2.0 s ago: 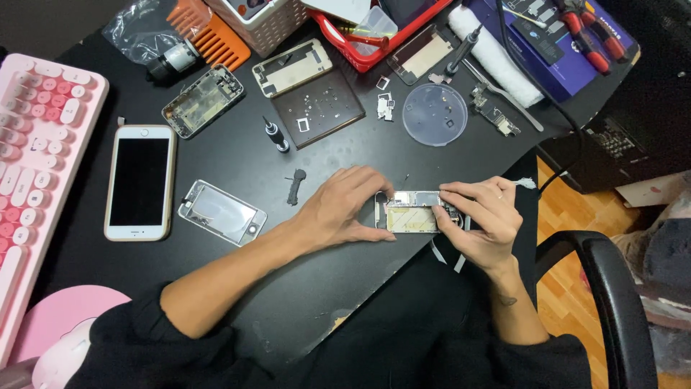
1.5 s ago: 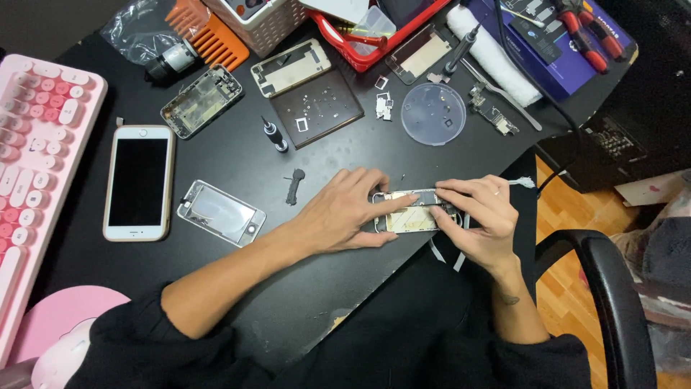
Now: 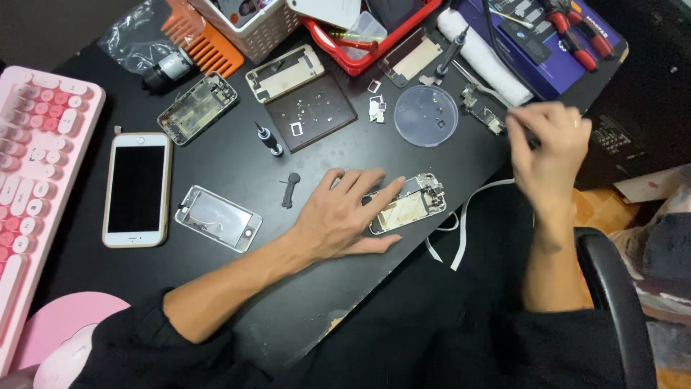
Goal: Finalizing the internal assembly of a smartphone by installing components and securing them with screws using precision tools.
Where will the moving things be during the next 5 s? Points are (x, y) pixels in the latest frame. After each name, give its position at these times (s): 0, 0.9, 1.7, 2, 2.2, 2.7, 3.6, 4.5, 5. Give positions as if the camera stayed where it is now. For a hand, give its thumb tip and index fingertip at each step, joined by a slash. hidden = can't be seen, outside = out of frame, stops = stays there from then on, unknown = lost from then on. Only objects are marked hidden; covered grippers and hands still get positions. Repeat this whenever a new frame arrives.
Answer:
open smartphone chassis: (405, 204) (405, 202) (402, 201) (401, 202) (400, 200) (395, 195) (387, 198) stops
phone logic board: (402, 191) (403, 190) (401, 189) (399, 189) (398, 189) (389, 185) (380, 183) (378, 175) (389, 179)
metal tweezers: (493, 94) (505, 138) (483, 184) (483, 183) (491, 181) (483, 191) (474, 175) (465, 175) (459, 160)
left hand: (402, 239)/(398, 181) (399, 228)/(410, 179) (395, 225)/(408, 183) (396, 225)/(407, 184) (397, 227)/(401, 182) (398, 222)/(392, 174) (380, 188)/(388, 158) (372, 186)/(368, 182) (383, 202)/(380, 187)
right hand: (510, 116)/(508, 115) (507, 144)/(497, 136) (489, 190)/(479, 183) (487, 190)/(478, 184) (507, 185)/(498, 181) (489, 198)/(483, 190) (477, 186)/(472, 173) (468, 178)/(457, 174) (457, 164)/(445, 158)

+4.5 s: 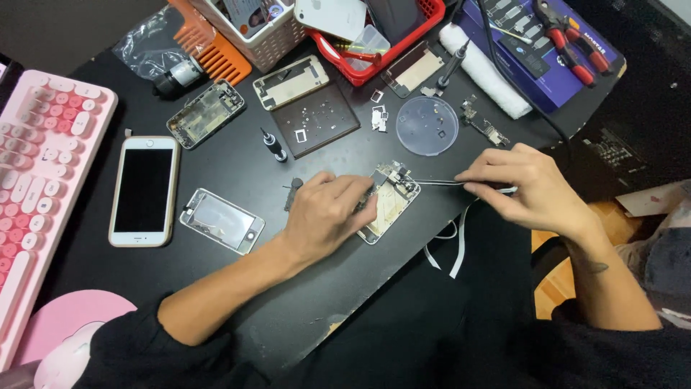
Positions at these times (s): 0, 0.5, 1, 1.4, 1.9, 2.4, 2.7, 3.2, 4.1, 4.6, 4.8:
phone logic board: (379, 182) (390, 186) (386, 192) (373, 183) (369, 182) (374, 186) (375, 189) (376, 192) stops
metal tweezers: (464, 183) (459, 168) (456, 166) (442, 174) (441, 175) (440, 177) (443, 175) (446, 177) (440, 202) stops
left hand: (374, 192)/(369, 189) (384, 208)/(381, 193) (385, 208)/(379, 188) (371, 191)/(374, 185) (357, 178)/(363, 173) (368, 179)/(377, 175) (369, 186)/(377, 179) (377, 203)/(376, 183) (377, 198)/(377, 186) (380, 200)/(380, 193) (382, 202)/(381, 190)
right hand: (467, 186)/(457, 182) (457, 172)/(445, 166) (447, 166)/(443, 166) (448, 171)/(443, 171) (447, 172)/(442, 172) (446, 173)/(442, 173) (447, 175)/(443, 173) (450, 174)/(446, 174) (413, 195)/(413, 192) stops

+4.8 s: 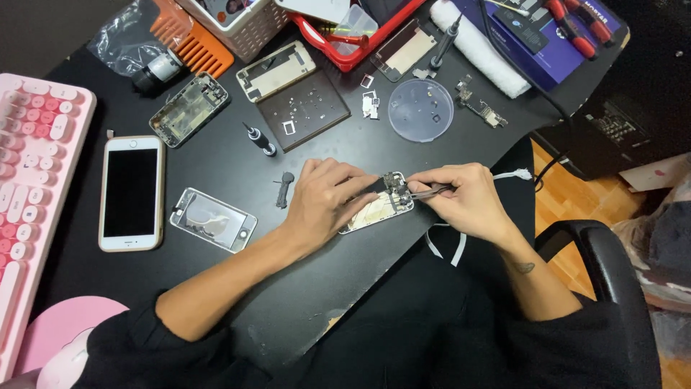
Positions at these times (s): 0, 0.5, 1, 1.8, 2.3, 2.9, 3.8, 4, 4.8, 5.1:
metal tweezers: (434, 191) (435, 192) (434, 192) (433, 196) (431, 220) (421, 238) (426, 240) (426, 240) (450, 185) (447, 184)
left hand: (376, 194)/(375, 181) (382, 202)/(379, 186) (379, 197)/(377, 189) (377, 199)/(380, 188) (393, 242)/(384, 183) (385, 235)/(384, 182) (367, 217)/(365, 202) (364, 204)/(363, 202) (351, 210)/(375, 192) (346, 201)/(377, 190)
right hand: (408, 185)/(407, 180) (411, 185)/(408, 181) (409, 192)/(408, 179) (412, 186)/(406, 184) (416, 203)/(415, 197) (402, 217)/(406, 197) (400, 218)/(405, 195) (404, 218)/(408, 196) (446, 185)/(458, 178) (440, 186)/(452, 178)

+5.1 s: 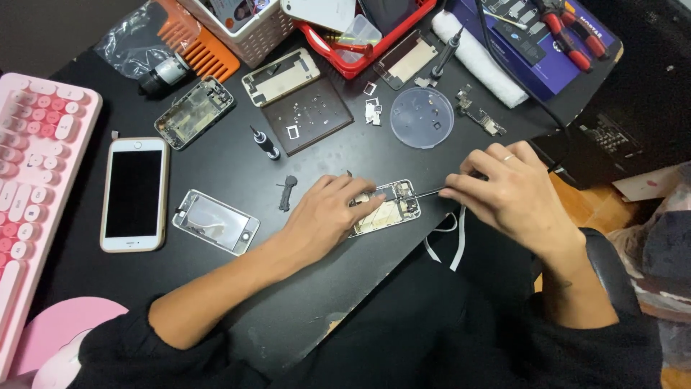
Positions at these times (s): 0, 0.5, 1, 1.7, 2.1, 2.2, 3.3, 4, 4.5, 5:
metal tweezers: (447, 190) (448, 184) (455, 181) (435, 200) (425, 204) (425, 203) (431, 198) (433, 191) (396, 240) (385, 240)
left hand: (347, 205)/(378, 195) (345, 208)/(378, 195) (349, 208)/(379, 195) (360, 208)/(377, 202) (360, 209)/(377, 201) (361, 208)/(376, 201) (363, 207)/(375, 203) (342, 200)/(354, 176) (343, 202)/(361, 161) (343, 205)/(360, 172)
right hand: (440, 191)/(452, 184) (449, 194)/(450, 182) (457, 187)/(460, 179) (414, 206)/(407, 190) (406, 210)/(397, 197) (405, 211)/(398, 200) (404, 211)/(410, 196) (407, 209)/(404, 179) (374, 209)/(367, 209) (370, 208)/(367, 212)

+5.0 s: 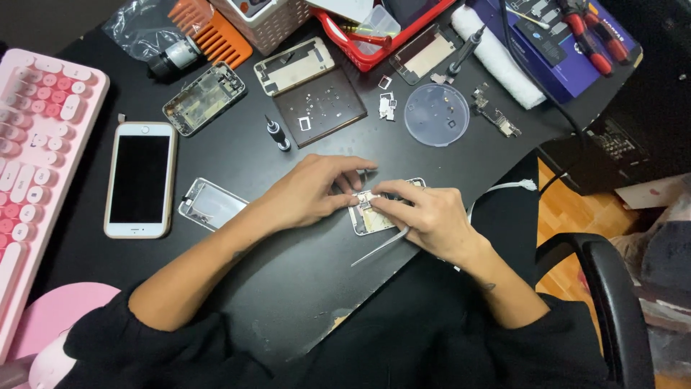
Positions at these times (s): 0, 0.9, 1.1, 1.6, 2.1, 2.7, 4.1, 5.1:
metal tweezers: (395, 238) (400, 240) (399, 240) (400, 242) (400, 242) (398, 246) (416, 249) (416, 248)
left hand: (354, 200)/(373, 167) (362, 200)/(358, 198) (362, 200)/(356, 197) (363, 204)/(354, 199) (357, 231)/(357, 203) (356, 232)/(355, 198) (384, 202)/(383, 167) (398, 204)/(391, 180)
right hand: (382, 205)/(378, 208) (382, 202)/(379, 207) (379, 200)/(378, 204) (382, 202)/(380, 206) (383, 204)/(378, 206) (383, 213)/(379, 208) (400, 231)/(402, 204) (400, 230)/(399, 202)

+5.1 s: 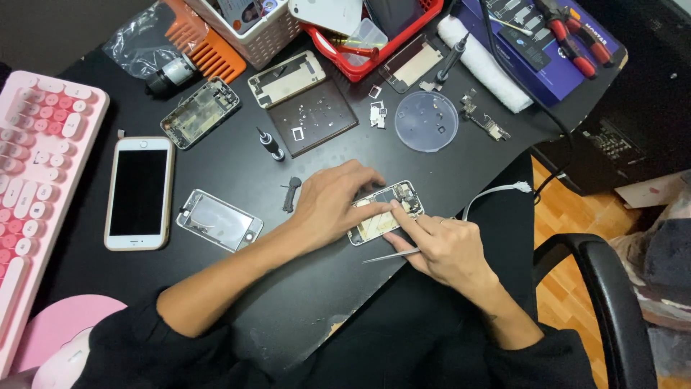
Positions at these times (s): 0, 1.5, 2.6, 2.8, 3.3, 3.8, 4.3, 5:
open smartphone chassis: (384, 213) (409, 221) stops
phone logic board: (383, 200) (396, 208) stops
metal tweezers: (408, 252) (482, 209) (438, 233) (444, 236) (445, 242) (420, 243) (425, 246) (431, 256)
left hand: (388, 210)/(381, 186) (407, 217)/(416, 185) (404, 221)/(415, 186) (403, 221)/(415, 186) (403, 221)/(413, 184) (397, 221)/(406, 186) stops
right hand: (392, 234)/(391, 207) (427, 190)/(423, 175) (407, 203)/(403, 199) (411, 201)/(409, 196) (416, 200)/(413, 197) (411, 204)/(402, 198) (406, 212)/(400, 209) (412, 203)/(414, 208)

